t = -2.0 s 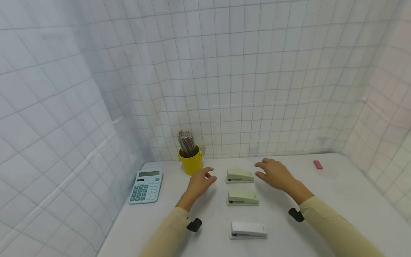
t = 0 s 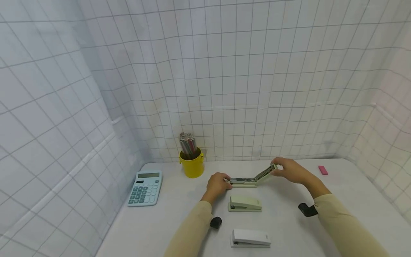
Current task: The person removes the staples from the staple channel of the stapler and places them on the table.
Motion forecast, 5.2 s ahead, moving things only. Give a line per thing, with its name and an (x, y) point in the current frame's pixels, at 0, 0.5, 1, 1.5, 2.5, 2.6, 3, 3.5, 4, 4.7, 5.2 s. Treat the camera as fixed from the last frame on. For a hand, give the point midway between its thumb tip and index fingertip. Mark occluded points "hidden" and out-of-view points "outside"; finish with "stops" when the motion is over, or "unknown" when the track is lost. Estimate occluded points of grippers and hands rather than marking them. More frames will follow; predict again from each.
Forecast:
pale green stapler: (249, 181) (251, 182) (247, 182) (241, 183) (272, 178) (272, 178) (271, 178) (270, 178) (245, 183) (251, 183) (250, 183)
short strip of staples: hidden hidden hidden hidden (233, 181) (233, 182) (232, 182) (242, 175) (253, 169) (291, 181) (284, 189)
right hand: (263, 169) (271, 176) (244, 172) (234, 178) (229, 179) (228, 179) (226, 178) (226, 178) (248, 168) (284, 180) (278, 189)

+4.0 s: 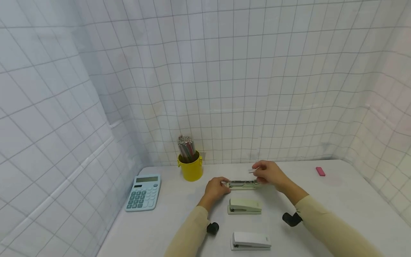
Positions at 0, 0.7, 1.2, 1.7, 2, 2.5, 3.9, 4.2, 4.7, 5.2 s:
pale green stapler: (245, 207) (245, 207) (245, 207) (245, 207) (245, 207) (245, 207) (234, 204) (235, 204) (244, 208) (246, 208)
short strip of staples: (252, 171) (289, 182) (282, 190) (282, 193) stops
left hand: (223, 186) (223, 186) (223, 187) (222, 186) (222, 185) (215, 201) (224, 210) stops
right hand: (247, 170) (283, 182) (277, 191) (277, 194) (278, 193) (263, 172) (223, 206) (223, 205) (231, 196) (244, 191)

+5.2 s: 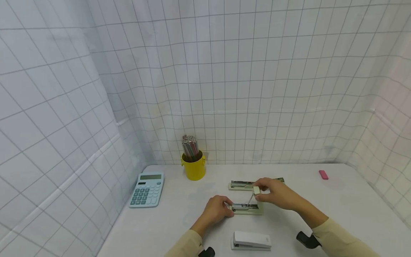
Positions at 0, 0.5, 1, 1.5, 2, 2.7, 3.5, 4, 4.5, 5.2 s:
pale green stapler: (248, 208) (253, 208) (256, 209) (257, 209) (252, 209) (241, 210) (241, 211) (240, 211) (237, 210) (280, 204)
right hand: (247, 191) (266, 193) (279, 202) (281, 206) (251, 195) (235, 208) (235, 206) (235, 206) (231, 203) (229, 204)

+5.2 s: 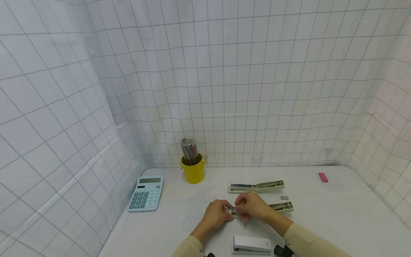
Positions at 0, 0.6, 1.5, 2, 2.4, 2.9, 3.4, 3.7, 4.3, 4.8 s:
pale green stapler: (280, 207) (249, 213) (256, 212) stops
white stapler: (252, 245) (252, 245) (252, 245) (252, 245) (252, 245) (252, 245) (252, 245) (252, 245) (252, 245) (242, 242)
strip of staples: (235, 209) (248, 203) (285, 219) (285, 227) stops
left hand: (226, 213) (226, 212) (226, 213) (226, 213) (227, 213) (226, 212) (221, 224) (220, 242) (227, 247) (228, 248)
right hand: (229, 207) (243, 202) (279, 217) (280, 227) (281, 229) (284, 230) (281, 228) (262, 224) (236, 232) (230, 243)

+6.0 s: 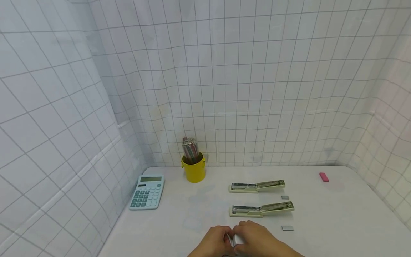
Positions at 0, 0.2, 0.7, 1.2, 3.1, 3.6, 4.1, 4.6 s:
white stapler: (239, 241) (239, 241) (246, 242) (252, 244) (264, 246) (244, 248) stops
right hand: (226, 245) (226, 245) (238, 235) (254, 231) (282, 225) (242, 244) stops

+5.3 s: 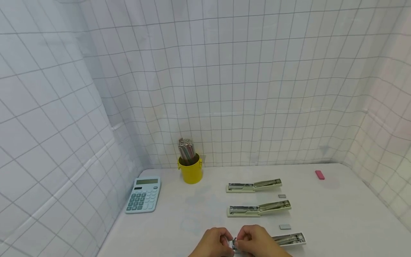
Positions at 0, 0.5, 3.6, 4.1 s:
white stapler: (288, 241) (288, 241) (262, 245) (262, 245)

